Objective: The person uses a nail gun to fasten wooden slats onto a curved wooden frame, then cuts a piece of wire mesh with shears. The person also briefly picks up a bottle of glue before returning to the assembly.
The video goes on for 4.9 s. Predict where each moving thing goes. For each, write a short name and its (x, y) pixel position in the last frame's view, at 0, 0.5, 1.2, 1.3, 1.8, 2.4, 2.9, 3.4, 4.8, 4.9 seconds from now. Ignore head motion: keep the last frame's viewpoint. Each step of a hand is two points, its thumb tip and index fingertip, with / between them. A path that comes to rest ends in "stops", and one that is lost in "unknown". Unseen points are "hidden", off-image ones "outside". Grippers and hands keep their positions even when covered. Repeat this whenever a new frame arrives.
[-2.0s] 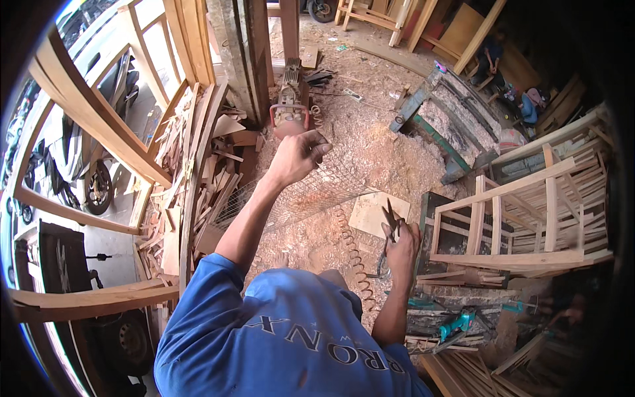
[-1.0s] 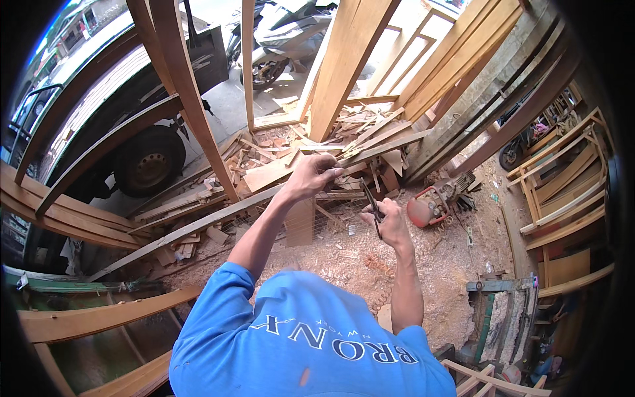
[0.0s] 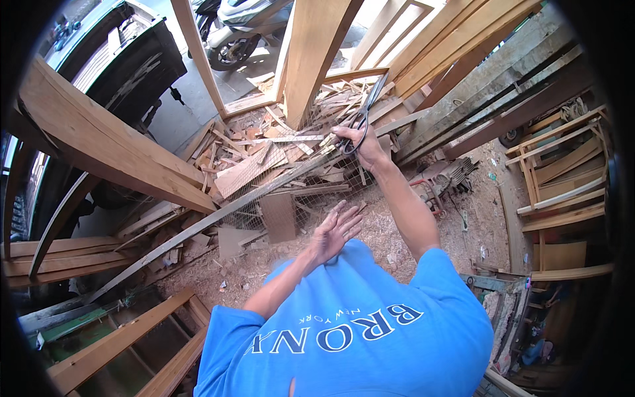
wire mesh sheet: (278, 198) (291, 192) (276, 200) (275, 189) (247, 188) (258, 210) (259, 216) (268, 219) (295, 222) (296, 224)
large metal shears: (361, 117) (348, 120) (370, 160) (374, 181) (358, 181) (340, 182) (338, 186) (337, 184) (340, 200) (341, 202)
left hand: (332, 213)/(347, 203) (328, 187)/(331, 179) (314, 193)/(298, 186) (315, 188)/(299, 182) (309, 160)/(281, 162) (301, 174)/(280, 179) (308, 179)/(287, 184) (319, 185)/(300, 188) (329, 200)/(313, 203) (332, 202)/(314, 203)
right hand: (336, 130)/(336, 132) (330, 139)/(329, 138) (363, 166)/(374, 181) (372, 195)/(378, 197) (358, 189)/(367, 202) (338, 191)/(351, 199) (337, 194)/(354, 202) (338, 195)/(351, 203) (340, 205)/(352, 213) (341, 209)/(352, 219)

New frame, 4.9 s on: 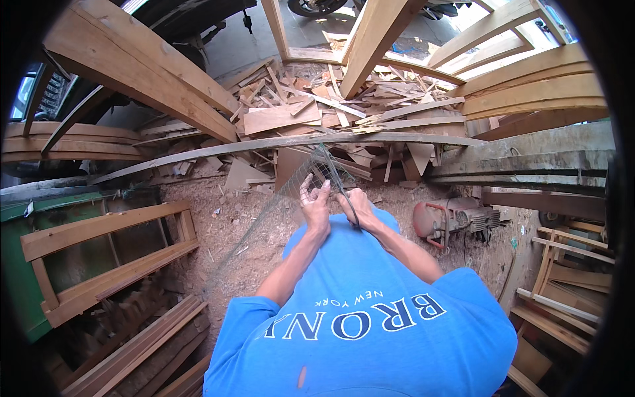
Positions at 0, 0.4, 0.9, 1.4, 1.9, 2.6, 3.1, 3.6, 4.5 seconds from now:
wire mesh sheet: (283, 189) (265, 179) (279, 177) (262, 173) (326, 159) (330, 161) (298, 190) (314, 206) (306, 214)
large metal shears: (339, 188) (345, 185) (349, 183) (355, 176) (364, 175) (412, 190) (396, 197) (386, 210) (383, 210)
left hand: (327, 184)/(312, 177) (329, 186)/(309, 175) (329, 177)/(308, 168) (344, 183)/(328, 164) (348, 201)/(349, 201) (345, 92)/(330, 96) (326, 109)/(305, 117) (324, 132)/(306, 140) (317, 149)/(301, 156)
right hand: (335, 195)/(343, 210) (338, 198)/(351, 207) (341, 191)/(349, 203) (347, 181)/(353, 195) (360, 184)/(370, 190) (404, 206)/(412, 217) (386, 223)/(392, 222) (387, 238)/(380, 226) (379, 220)/(386, 229)

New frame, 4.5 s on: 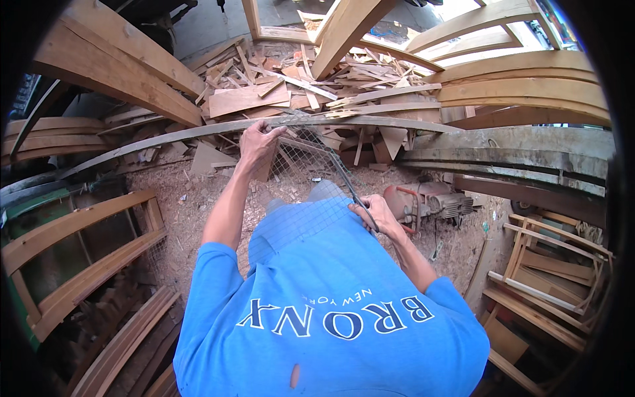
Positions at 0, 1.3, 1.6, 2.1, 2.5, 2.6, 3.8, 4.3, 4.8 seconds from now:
wire mesh sheet: (273, 198) (270, 204) (268, 204) (193, 143) (232, 123) (235, 126) (249, 128) (249, 123) (249, 133)
large metal shears: (354, 195) (351, 194) (356, 197) (383, 161) (320, 94) (318, 95) (339, 86) (326, 147) (321, 149)
left hand: (284, 130)/(267, 137) (283, 141)/(265, 148) (278, 141)/(262, 150) (191, 102)/(184, 98) (248, 138)/(261, 117) (251, 141)/(265, 120) (258, 127)/(260, 118) (269, 124)/(265, 119) (271, 133)/(268, 128)
right hand: (350, 206)/(357, 215) (342, 206)/(347, 211) (353, 209)/(368, 212) (369, 165)/(371, 180) (291, 113)/(303, 111) (290, 118)/(303, 114) (313, 112)/(318, 109) (321, 153)/(333, 174) (317, 157)/(331, 177)

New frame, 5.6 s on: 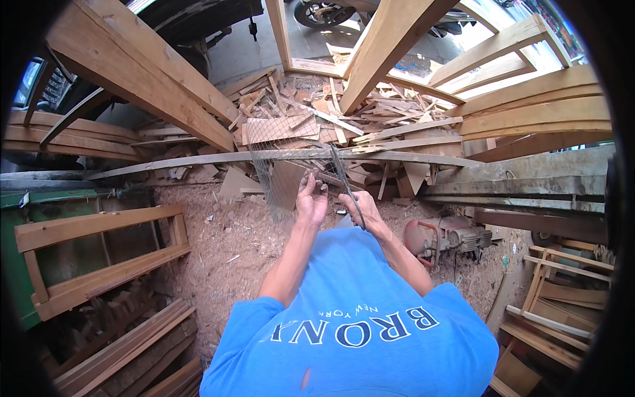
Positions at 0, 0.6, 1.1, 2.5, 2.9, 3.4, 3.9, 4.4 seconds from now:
wire mesh sheet: (284, 167) (292, 165) (291, 165) (293, 165) stops

